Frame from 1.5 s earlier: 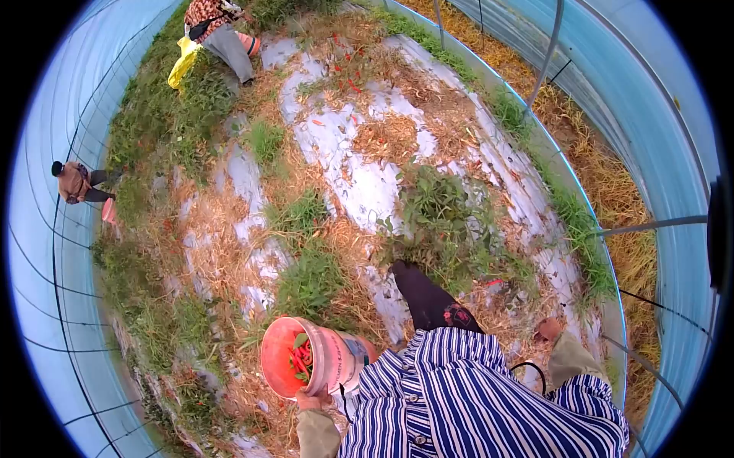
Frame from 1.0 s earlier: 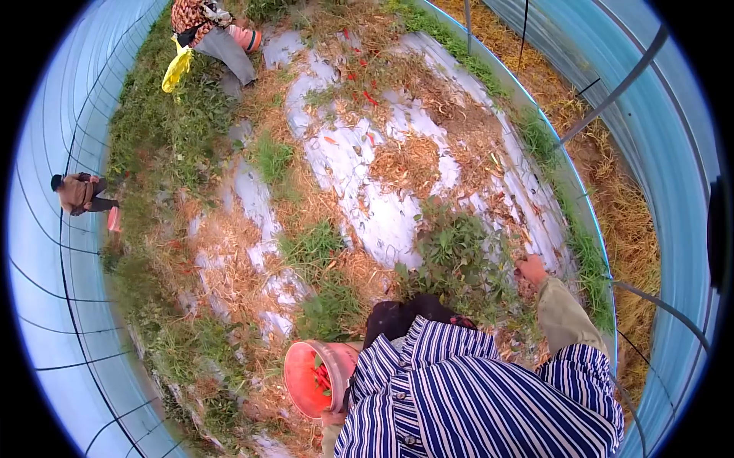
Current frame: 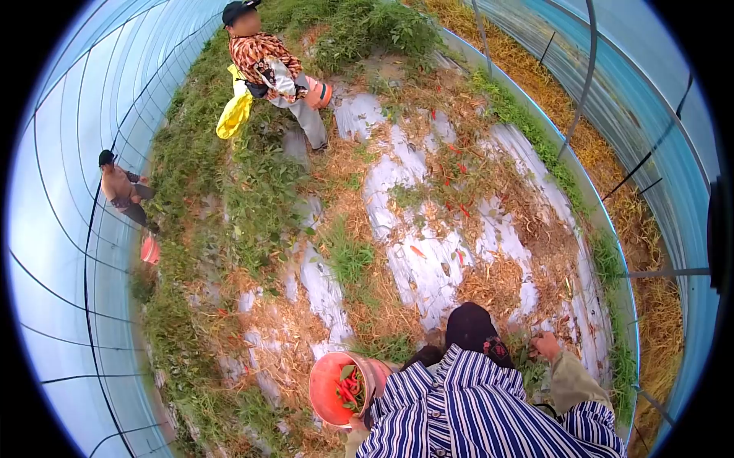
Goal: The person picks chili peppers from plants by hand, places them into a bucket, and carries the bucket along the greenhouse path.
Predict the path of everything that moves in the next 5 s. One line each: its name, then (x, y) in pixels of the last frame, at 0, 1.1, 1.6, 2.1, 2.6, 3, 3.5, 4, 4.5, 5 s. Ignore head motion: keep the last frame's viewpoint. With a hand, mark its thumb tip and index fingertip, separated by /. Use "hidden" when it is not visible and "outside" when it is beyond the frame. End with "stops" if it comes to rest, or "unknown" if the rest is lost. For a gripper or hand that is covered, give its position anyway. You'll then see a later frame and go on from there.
pink bucket of chili peppers: (345, 388) (329, 188) (342, 116) (357, 90) (361, 99) stops
left hand: (371, 411)/(363, 410) (339, 196)/(335, 200) (336, 118)/(342, 120) (355, 96)/(358, 98) (343, 109)/(344, 114) (337, 130)/(341, 133) (340, 127)/(345, 131) (343, 121)/(348, 124) stops
right hand: (532, 340)/(531, 341) (502, 149)/(502, 153) (451, 105)/(450, 110) (432, 100)/(431, 104) (418, 92)/(417, 97) (439, 95)/(438, 101) (460, 111)/(460, 116) (459, 112)/(460, 117) (473, 132)/(475, 134) (474, 131)/(474, 133)

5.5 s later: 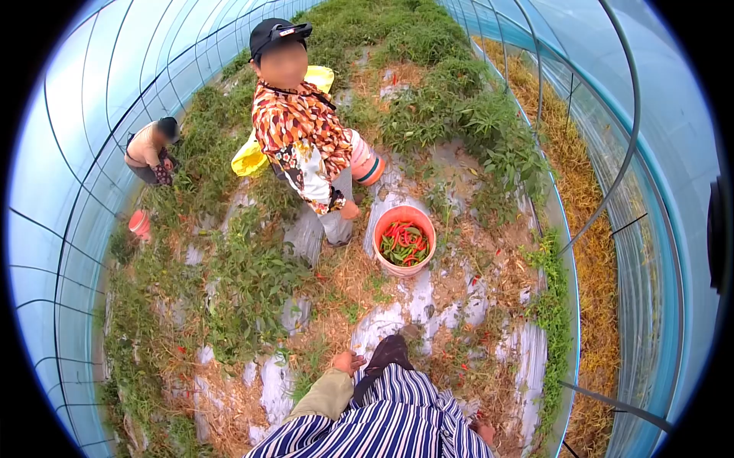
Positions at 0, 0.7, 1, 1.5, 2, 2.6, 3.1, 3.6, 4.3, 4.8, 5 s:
left hand: (351, 353)/(355, 353) (349, 353)/(353, 354) (348, 354)/(352, 356) (350, 352)/(354, 354) (350, 352)/(355, 354) (350, 352)/(354, 354) (332, 340)/(338, 346) (306, 334)/(316, 341) (314, 338)/(326, 343) (322, 341)/(333, 343) (327, 342)/(337, 344)
right hand: (477, 421)/(475, 421) (471, 424)/(470, 423) (470, 424)/(470, 423) (473, 421)/(471, 422) (473, 422)/(470, 421) (471, 421)/(469, 421) (488, 416)/(481, 417) (502, 420)/(488, 420) (499, 416)/(488, 417) (495, 418)/(485, 417) (493, 418)/(483, 418)

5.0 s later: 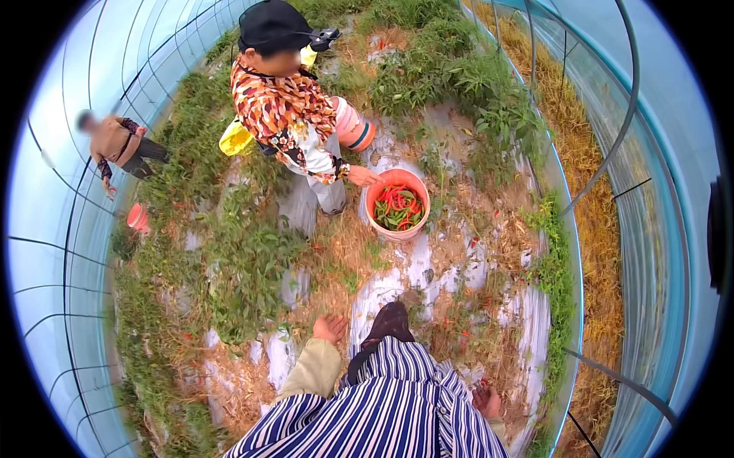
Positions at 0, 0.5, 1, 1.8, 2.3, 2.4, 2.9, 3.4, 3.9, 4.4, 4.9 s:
left hand: (325, 313)/(335, 314) (330, 313)/(340, 315) (332, 310)/(342, 312) (340, 317)/(349, 318) (332, 328)/(339, 328) (331, 331)/(337, 332) (336, 324)/(345, 324) (344, 327)/(350, 328) (347, 324)/(353, 324) (379, 263)/(382, 264) (367, 305)/(371, 305)
right hand: (493, 386)/(483, 385) (489, 387)/(480, 387) (487, 386)/(480, 386) (486, 381)/(480, 382) (489, 373)/(482, 376) (488, 370)/(482, 374) (483, 377)/(477, 378) (485, 385)/(481, 383) (487, 370)/(481, 370) (492, 373)/(486, 376) (490, 364)/(484, 367)

